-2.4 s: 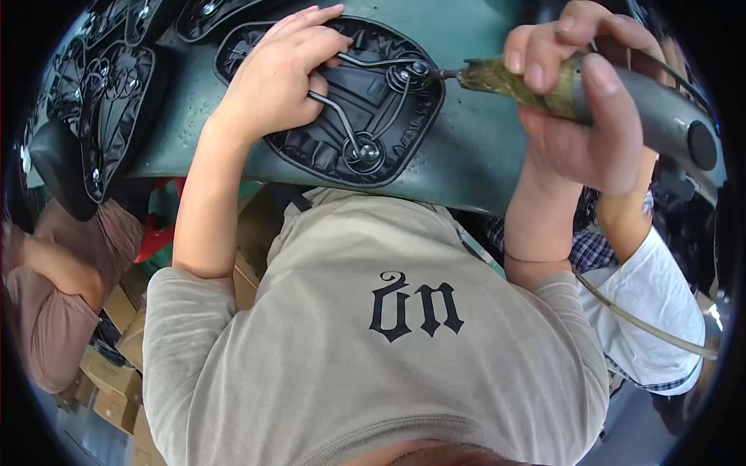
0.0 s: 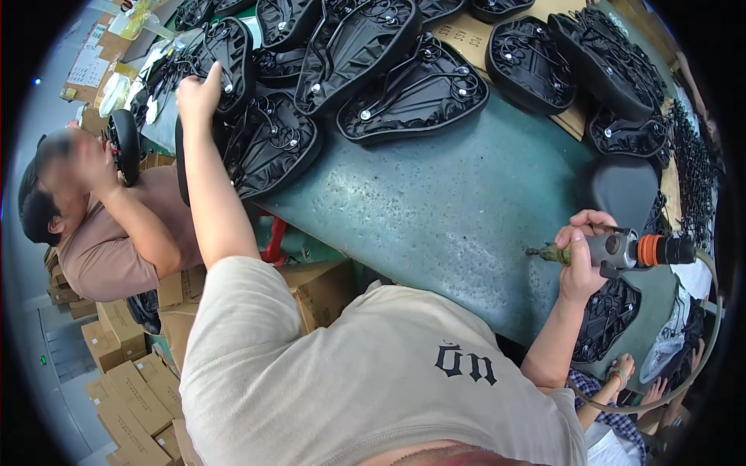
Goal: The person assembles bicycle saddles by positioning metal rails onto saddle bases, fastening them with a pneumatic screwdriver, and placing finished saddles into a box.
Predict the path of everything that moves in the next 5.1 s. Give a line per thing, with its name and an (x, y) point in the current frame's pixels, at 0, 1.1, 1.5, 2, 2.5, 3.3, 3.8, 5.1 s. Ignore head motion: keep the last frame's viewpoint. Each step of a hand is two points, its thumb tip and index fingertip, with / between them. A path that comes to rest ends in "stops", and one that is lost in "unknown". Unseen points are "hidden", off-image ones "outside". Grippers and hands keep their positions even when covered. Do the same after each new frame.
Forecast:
pneumatic screwdriver: (612, 250) (610, 248) (603, 259) (656, 297) (605, 213) (574, 172) (624, 316) (597, 329)
black bicycle saddle: (603, 64) (603, 64) (603, 77) (477, 237) (474, 257) (471, 252) (442, 222) (460, 205)
left hand: (215, 68)/(194, 77) (417, 92)/(418, 63) (636, 71)/(618, 50) (450, 274)/(456, 271) (469, 258)/(483, 245) (472, 254)/(511, 268) (451, 216)/(463, 202) (455, 210)/(461, 179)
right hand: (575, 231)/(590, 214) (574, 230)/(595, 212) (569, 232)/(597, 216) (649, 273)/(664, 246) (555, 183)/(584, 160) (541, 154)/(549, 141) (642, 321)/(658, 275) (603, 340)/(630, 289)

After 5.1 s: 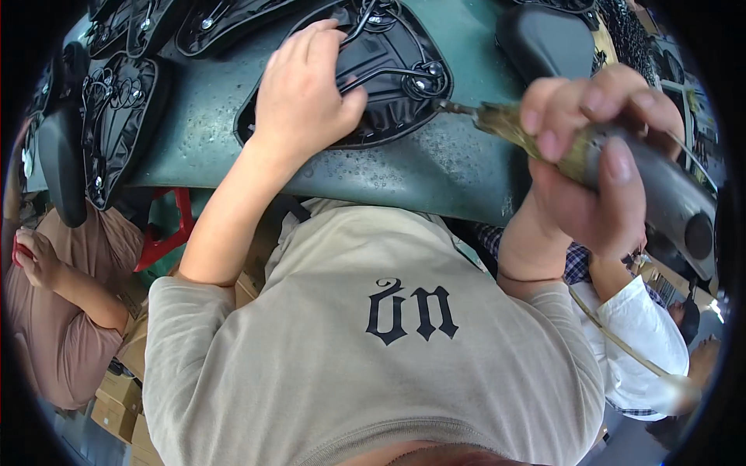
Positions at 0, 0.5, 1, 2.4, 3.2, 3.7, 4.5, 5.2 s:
pneumatic screwdriver: (618, 169) (559, 98) (643, 177) (561, 113) (624, 73) outside (645, 122) (580, 109)
black bicycle saddle: outside outside outside outside (408, 122) (410, 124) (383, 108) (362, 111)
left hand: (347, 80)/(342, 40) (346, 88)/(342, 46) (361, 86)/(346, 49) unknown
right hand: (626, 186)/(654, 97) (506, 81)/(518, 35) (635, 168)/(671, 94) (504, 90)/(540, 65) (605, 59)/(615, 18) outside unknown

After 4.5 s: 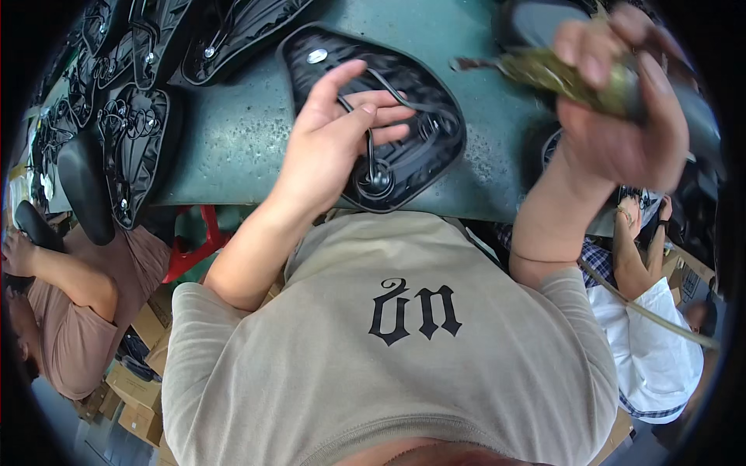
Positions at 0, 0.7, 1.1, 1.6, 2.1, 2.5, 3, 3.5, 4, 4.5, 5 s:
pneumatic screwdriver: (629, 93) (557, 93) (542, 96) (553, 42) (614, 161) (537, 116) (535, 108) (616, 149) (561, 118) (558, 104) (563, 121)
black bicycle saddle: (379, 119) (362, 124) (365, 125) (375, 129) (348, 83) (349, 87) (362, 81) (342, 97) (57, 142) (70, 193) hidden
left hand: (372, 107)/(362, 70) (344, 106)/(366, 86) (353, 109)/(369, 83) (373, 123)/(372, 105) (348, 86)/(333, 54) (345, 85)/(338, 54) (362, 88)/(349, 66) (334, 101)/(316, 75) (55, 152)/(51, 164) (83, 188)/(73, 189) outside

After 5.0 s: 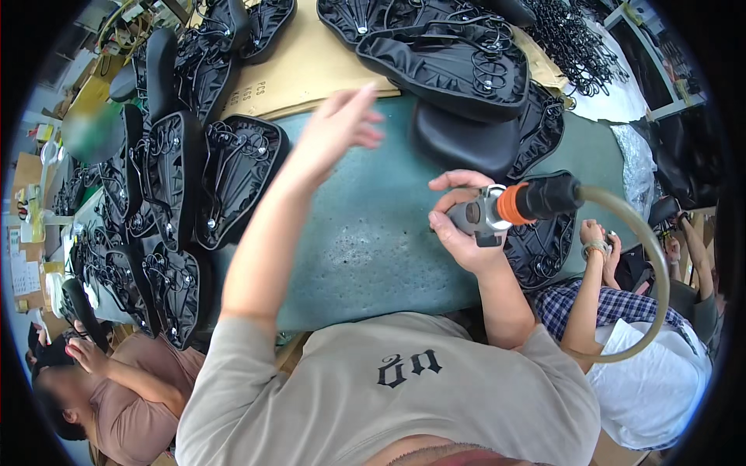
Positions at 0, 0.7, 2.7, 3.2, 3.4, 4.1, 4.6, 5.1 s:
pneumatic screwdriver: (484, 213) (494, 201) (489, 251) (436, 199) (431, 193) (444, 318) (386, 287) (389, 303)
black bicycle saddle: (449, 70) (361, 263) (338, 252) (341, 248) (340, 246) (326, 224) (329, 227) (360, 246)
left hand: (361, 85)/(364, 101) (327, 226)/(320, 206) (294, 241)/(278, 207) (330, 230)/(339, 215) (325, 230)/(334, 216) (321, 225)/(307, 214) (325, 225)/(312, 211) (341, 244)/(333, 243)
right hand: (432, 218)/(450, 178) (476, 189)/(464, 144) (503, 232)/(470, 177) (413, 209)/(395, 182) (403, 198)/(382, 165) (463, 320)/(435, 272) (356, 280)/(360, 264) (375, 302)/(341, 263)

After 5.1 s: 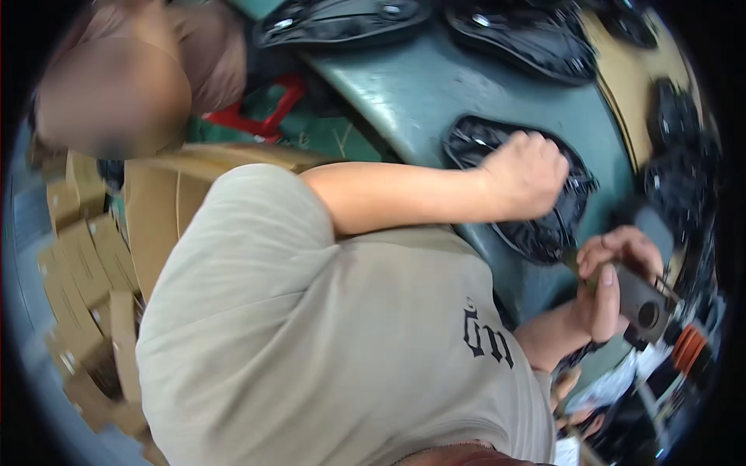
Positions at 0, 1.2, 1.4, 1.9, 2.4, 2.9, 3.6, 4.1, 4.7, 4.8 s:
pneumatic screwdriver: (629, 297) (655, 272) (659, 261) (585, 353) (630, 294) (611, 283) (672, 305) (661, 224) (660, 193) (665, 194)
black bicycle saddle: (525, 189) (208, 240) hidden hidden hidden hidden hidden hidden hidden hidden
black bicycle saddle: hidden hidden (678, 195) (678, 195) (678, 195) (679, 189) (533, 220) stops
left hand: (546, 180)/(544, 171) (168, 219)/(147, 222) unknown
right hand: (606, 277)/(640, 243) (649, 253)/(675, 224) (641, 232)/(665, 211) (589, 260)/(594, 250) (619, 253)/(639, 254) (604, 249)/(630, 251) (664, 258)/(683, 256) (638, 181)/(656, 178) (633, 160)/(641, 157) (644, 166)/(654, 160)

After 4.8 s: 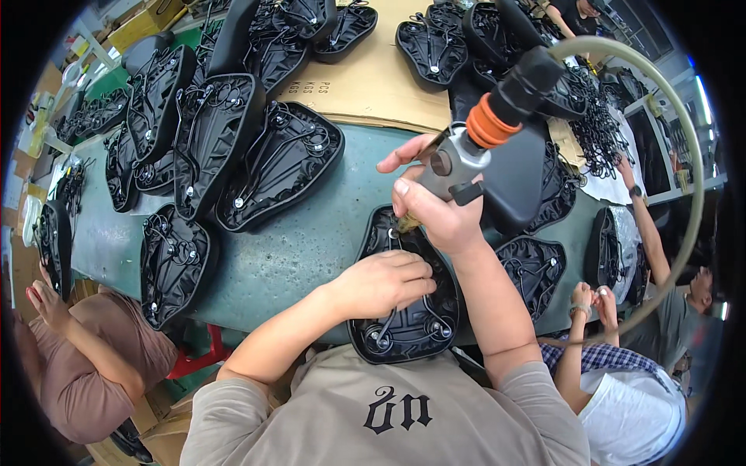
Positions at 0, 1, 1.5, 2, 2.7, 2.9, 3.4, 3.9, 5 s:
pneumatic screwdriver: (449, 169) (549, 243) (502, 211) (545, 321) (495, 270) (488, 276) (561, 311) (540, 264) (583, 398)
black bicycle saddle: (403, 289) (363, 262) (352, 259) (349, 252) (342, 250) (344, 255) (328, 281) (101, 239) (170, 329)
left hand: (409, 300)/(428, 286) (369, 252)/(372, 243) (369, 257)/(374, 245) (364, 252)/(347, 231) (360, 256)/(348, 232) (357, 256)/(349, 231) (347, 254)/(338, 238) (93, 254)/(81, 251) (494, 220)/(517, 196)
right hand: (405, 184)/(411, 161) (528, 239)/(535, 197) (460, 214)/(467, 197) (509, 324)/(533, 279) (440, 264)/(456, 252) (435, 268)/(447, 241) (515, 295)/(539, 253) (500, 259)/(513, 229) (553, 369)/(589, 352)

